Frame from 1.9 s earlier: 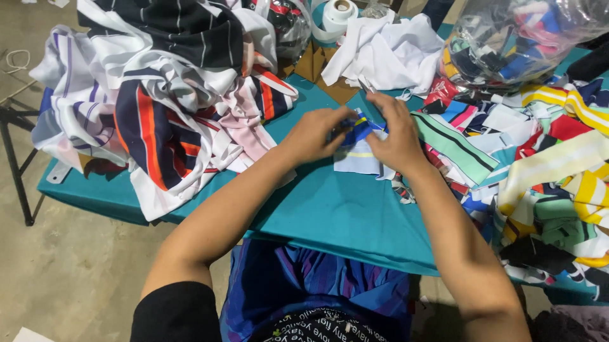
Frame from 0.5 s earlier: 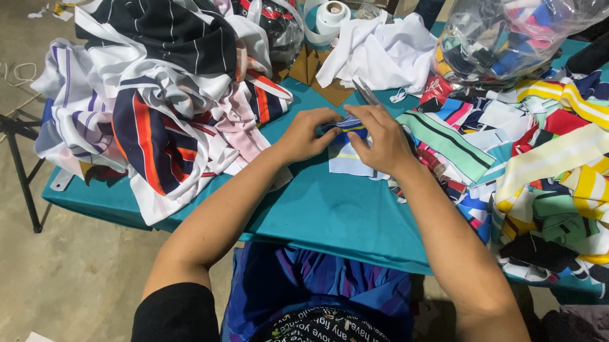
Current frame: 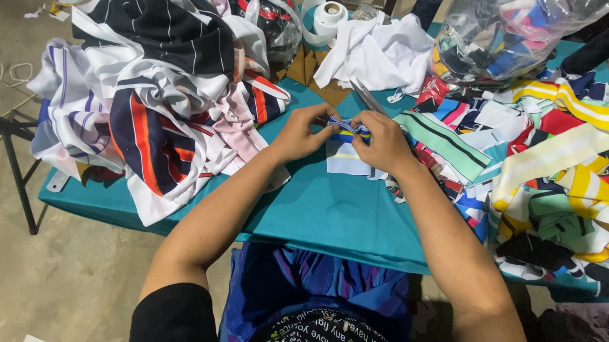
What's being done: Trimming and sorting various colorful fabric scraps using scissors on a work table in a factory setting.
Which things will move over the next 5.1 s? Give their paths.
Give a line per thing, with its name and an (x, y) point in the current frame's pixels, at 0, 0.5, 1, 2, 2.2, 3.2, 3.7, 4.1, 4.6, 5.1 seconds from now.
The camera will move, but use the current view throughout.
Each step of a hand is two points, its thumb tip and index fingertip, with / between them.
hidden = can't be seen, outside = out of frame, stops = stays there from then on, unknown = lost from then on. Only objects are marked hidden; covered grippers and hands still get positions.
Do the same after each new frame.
blue fabric strip with yellow stripe: (346, 128) (347, 125) (369, 129) (498, 236) (507, 255) (418, 184) (359, 153) (347, 135) (345, 129) (342, 129)
red fabric scrap: (558, 123) (558, 123) (558, 123) (558, 123) (558, 123) outside (574, 99) stops
left hand: (337, 125)/(339, 121) (341, 130)/(340, 123) (355, 138)/(360, 126) (499, 229)/(492, 236) (508, 247)/(511, 256) (420, 173)/(422, 176) (357, 143)/(363, 139) (345, 126)/(346, 121) (337, 126)/(338, 120) (338, 119)/(334, 120)
right hand: (358, 134)/(353, 128) (351, 129)/(347, 123) (396, 135)/(391, 115) (437, 287)/(437, 280) (425, 296)/(421, 287) (606, 125)/outside (373, 144)/(382, 98) (345, 132)/(345, 120) (344, 127)/(349, 122) (347, 130)/(350, 122)

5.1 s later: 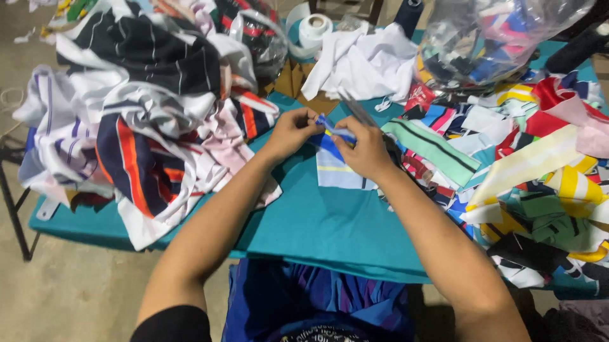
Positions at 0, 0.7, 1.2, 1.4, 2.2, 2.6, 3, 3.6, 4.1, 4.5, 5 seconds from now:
blue fabric strip with yellow stripe: (329, 136) (330, 136) (330, 138) (331, 139) (337, 138) (338, 140) (331, 136) (333, 134) (330, 145) stops
left hand: (324, 126)/(320, 127) (327, 139)/(328, 136) (325, 139)/(326, 140) (328, 141)/(328, 140) (326, 137)/(325, 138) (323, 138)/(326, 138) (333, 140)/(333, 122) (329, 133)/(327, 130) (329, 140)/(327, 139) (331, 141)/(332, 136) (327, 133)/(331, 135)

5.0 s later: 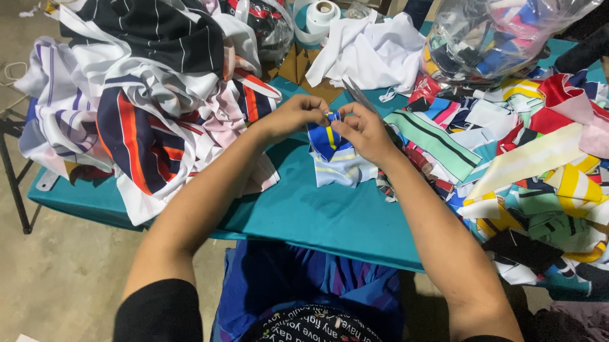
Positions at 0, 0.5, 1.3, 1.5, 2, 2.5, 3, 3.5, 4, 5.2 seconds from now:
blue fabric strip with yellow stripe: (327, 136) (325, 149) (326, 136) (328, 136) (333, 131) (331, 128) (331, 132) (329, 133) (329, 131) (332, 124)
left hand: (328, 120)/(332, 122) (326, 137)/(324, 134) (334, 119)/(335, 115) (333, 118)/(334, 112) (332, 116)/(335, 109) (329, 114)/(332, 105) (324, 113)/(330, 105) (322, 120)/(329, 107) (329, 123)/(331, 112) (328, 119)/(331, 110)
right hand: (329, 125)/(331, 119) (330, 135)/(332, 134) (334, 122)/(336, 119) (335, 122)/(338, 118) (339, 118)/(336, 108) (343, 120)/(336, 108) (345, 123)/(332, 112) (334, 121)/(332, 116) (336, 122)/(336, 118) (342, 121)/(337, 114)

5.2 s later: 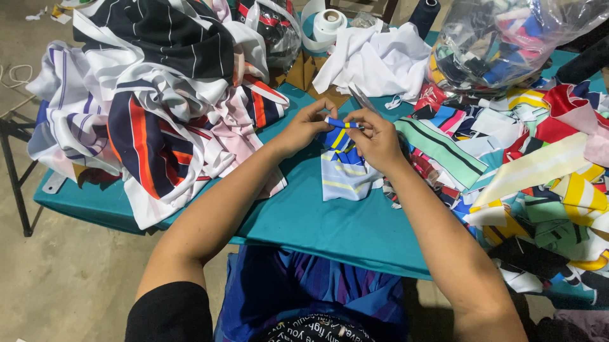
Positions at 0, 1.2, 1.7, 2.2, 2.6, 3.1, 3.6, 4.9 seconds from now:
blue fabric strip with yellow stripe: (341, 131) (341, 126) (339, 130) (342, 122) (344, 126) (348, 129) (348, 131) (349, 120)
left hand: (337, 126)/(340, 117) (337, 129)/(340, 119) (341, 131)/(338, 124) (340, 126)/(338, 112) (340, 123)/(345, 111) (347, 147)/(356, 110) (345, 147)/(357, 111) (339, 123)/(345, 115)
right hand: (351, 129)/(346, 122) (347, 130)/(344, 119) (346, 132)/(342, 119) (351, 121)/(348, 115) (338, 136)/(345, 123) (348, 133)/(354, 129) (343, 133)/(346, 127) (348, 125)/(350, 114)

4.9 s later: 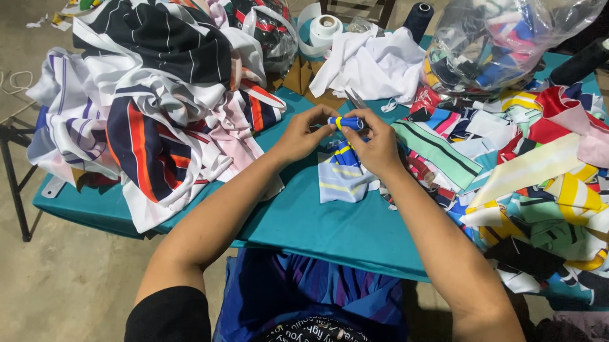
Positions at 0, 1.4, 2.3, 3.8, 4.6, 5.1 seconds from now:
large black-handled scissors: (360, 103) (360, 103) (360, 103) (384, 124) (402, 79) (387, 90)
blue fabric piece with yellow stripes: (345, 155) (345, 155) (345, 155) (349, 136) stops
mint green strip with black stripes: (436, 154) (436, 154) (436, 154) (436, 154) (450, 136) hidden
left hand: (335, 125)/(341, 118) (334, 120)/(345, 114) (339, 135)/(345, 129) (319, 118)/(326, 120) (331, 126)/(331, 123) (338, 136)/(336, 133)
right hand: (344, 128)/(346, 116) (344, 136)/(350, 126) (607, 11)/(597, 38) (389, 139)/(397, 133) (404, 98)/(410, 77) (378, 120)/(373, 103)

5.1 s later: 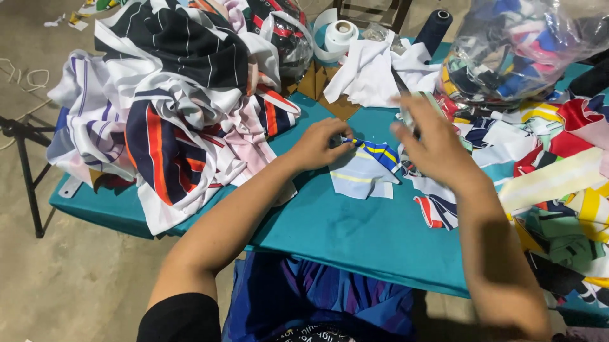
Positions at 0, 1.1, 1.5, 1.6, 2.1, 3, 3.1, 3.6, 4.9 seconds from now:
blue fabric piece with yellow stripes: (367, 149) (365, 147) (328, 107) (324, 107) (355, 139) (355, 142) (358, 147) (367, 152) (365, 171)
pale blue fabric piece with yellow stripes: (360, 176) (360, 176) (364, 163) (363, 162) (371, 178) stops
left hand: (353, 143)/(351, 140) (352, 137)/(350, 136) (300, 93)/(306, 85) (303, 94)/(309, 84) (344, 130)/(351, 123) (345, 132)/(352, 126) (349, 142)/(357, 135) (357, 154)/(361, 146) (353, 148)/(350, 144)
right hand: (397, 130)/(391, 111) (395, 148)/(387, 149) (387, 139)/(387, 107) (391, 144)/(385, 108) (404, 144)/(404, 110) (382, 163)/(375, 150) (383, 171)/(376, 160) (461, 132)/(473, 138) (411, 128)/(394, 119)

